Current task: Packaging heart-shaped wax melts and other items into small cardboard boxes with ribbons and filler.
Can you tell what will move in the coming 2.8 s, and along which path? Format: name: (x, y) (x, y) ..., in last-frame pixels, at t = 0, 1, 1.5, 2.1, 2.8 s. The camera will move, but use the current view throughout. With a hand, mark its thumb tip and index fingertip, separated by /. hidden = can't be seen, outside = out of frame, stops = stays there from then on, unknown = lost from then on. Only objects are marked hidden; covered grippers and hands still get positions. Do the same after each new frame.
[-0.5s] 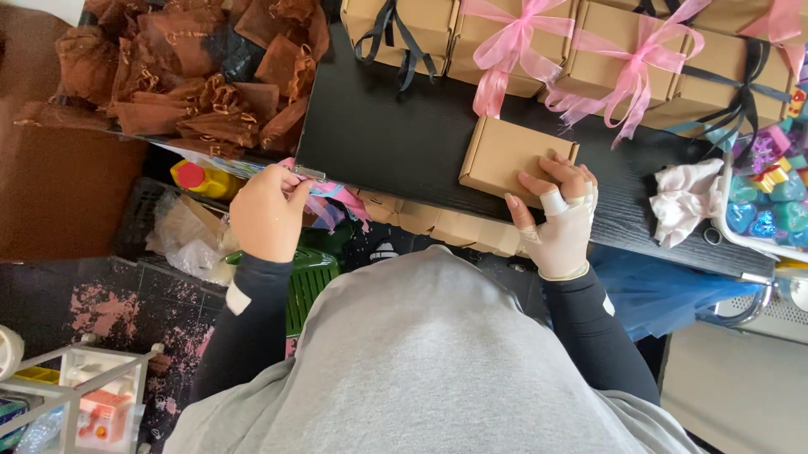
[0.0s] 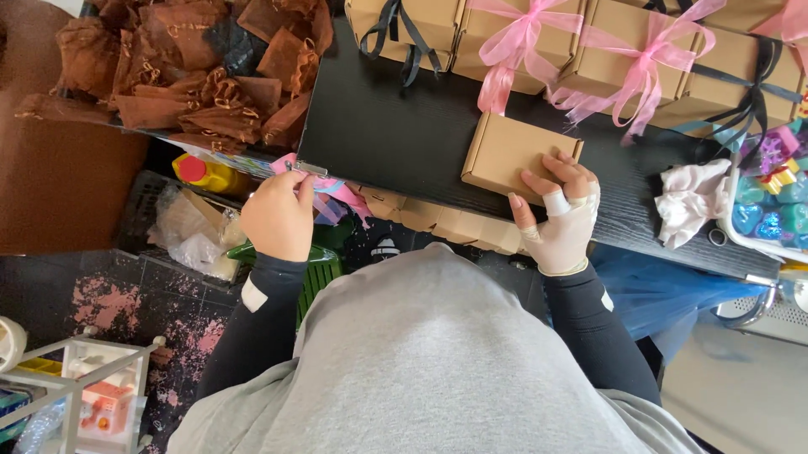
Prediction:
sheer pink ribbon strip: (285, 168) (315, 193) (462, 260) (496, 253) (505, 261)
left hand: (312, 178)/(301, 180) (339, 243)/(331, 239) (433, 275)/(431, 265) (400, 225)/(409, 218) (449, 221)/(469, 226)
right hand: (510, 196)/(528, 177) (512, 208)/(535, 187) (491, 289)/(474, 241) (606, 288)/(605, 279) (520, 210)/(562, 133)

